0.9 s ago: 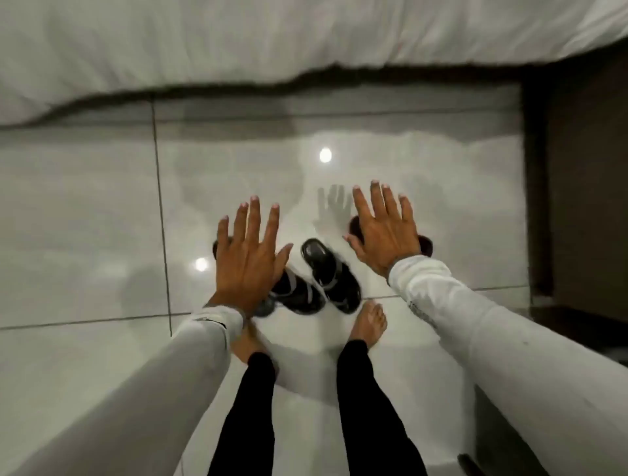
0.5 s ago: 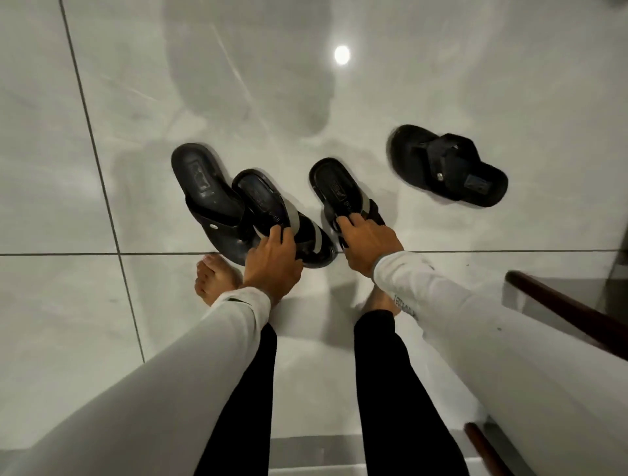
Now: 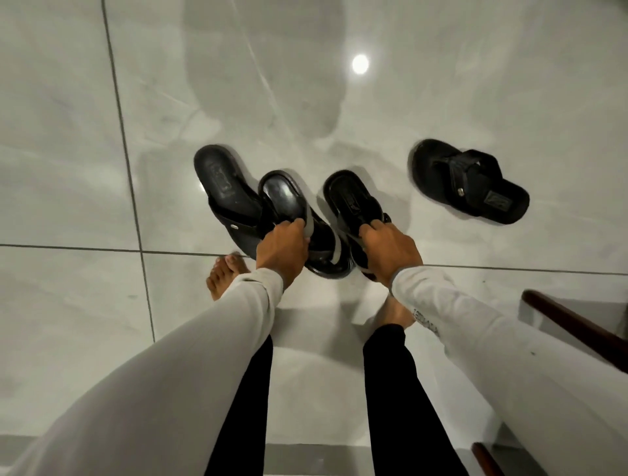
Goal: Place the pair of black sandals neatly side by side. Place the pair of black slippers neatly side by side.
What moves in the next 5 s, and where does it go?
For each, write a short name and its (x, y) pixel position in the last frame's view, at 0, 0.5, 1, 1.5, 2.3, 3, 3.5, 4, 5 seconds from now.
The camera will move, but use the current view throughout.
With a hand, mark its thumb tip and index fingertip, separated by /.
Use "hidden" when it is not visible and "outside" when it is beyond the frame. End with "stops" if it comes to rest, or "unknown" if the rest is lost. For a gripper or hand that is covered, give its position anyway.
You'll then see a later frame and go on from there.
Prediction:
black sandal with grey straps: (304, 224) (231, 194) (118, 174) stops
black sandal with grey straps: (360, 224) (284, 201) (167, 178) (183, 182) stops
black flip-flop slipper: (234, 200) (234, 200) (234, 200) (234, 200) (320, 148) (315, 164) (315, 167) (335, 154) (475, 70)
black flip-flop slipper: (469, 183) (469, 183) (469, 183) (469, 183) (444, 173) (372, 156) (368, 159) (389, 147) (550, 59)
left hand: (307, 236)/(299, 233) (226, 216)/(227, 199) (88, 189)/(88, 173) (226, 222)/(218, 199) (326, 183)/(337, 165) (331, 196)/(336, 183) (303, 202)/(311, 143) (342, 178)/(345, 115) (503, 89)/(511, 16)
right hand: (368, 249)/(366, 234) (283, 220)/(272, 198) (156, 188)/(143, 155) (329, 210)/(322, 166) (432, 161)/(461, 145) (351, 176)/(348, 156) (380, 191)/(370, 133) (397, 177)/(401, 110) (554, 87)/(577, 11)

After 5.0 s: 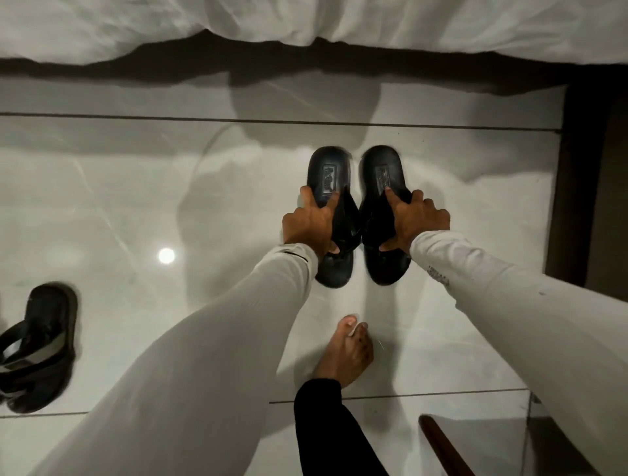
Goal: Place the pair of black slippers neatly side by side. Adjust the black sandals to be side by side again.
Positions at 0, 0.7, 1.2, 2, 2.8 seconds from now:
black sandal with grey straps: outside outside outside (6, 232) outside
black sandal with grey straps: (39, 348) (39, 348) (24, 352) (55, 231) outside
black flip-flop slipper: (332, 216) (347, 219) stops
left hand: (337, 252)/(334, 191) (8, 414)/outside outside (14, 262)/(7, 202) (1, 282)/outside
right hand: (378, 253)/(388, 187) (56, 391)/(61, 311) outside/(18, 331) (50, 242)/(67, 197) (49, 250)/(72, 188)

